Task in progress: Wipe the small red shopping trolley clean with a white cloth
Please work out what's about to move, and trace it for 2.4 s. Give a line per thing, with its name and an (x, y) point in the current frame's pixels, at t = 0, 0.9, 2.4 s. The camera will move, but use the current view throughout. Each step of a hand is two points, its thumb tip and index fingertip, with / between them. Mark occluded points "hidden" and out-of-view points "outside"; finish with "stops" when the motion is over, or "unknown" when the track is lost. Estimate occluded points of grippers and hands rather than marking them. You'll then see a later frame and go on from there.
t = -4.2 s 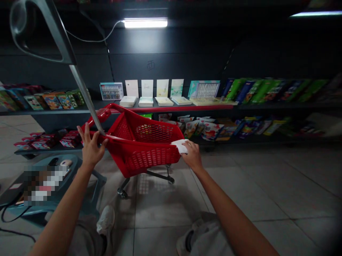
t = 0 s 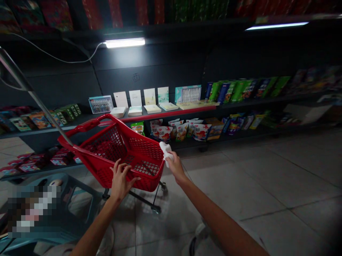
small red shopping trolley: (119, 154) (132, 173) (140, 170)
white cloth: hidden (152, 157) (148, 128)
left hand: (136, 176)/(132, 168) (112, 182)/(113, 186) (120, 173)/(116, 157)

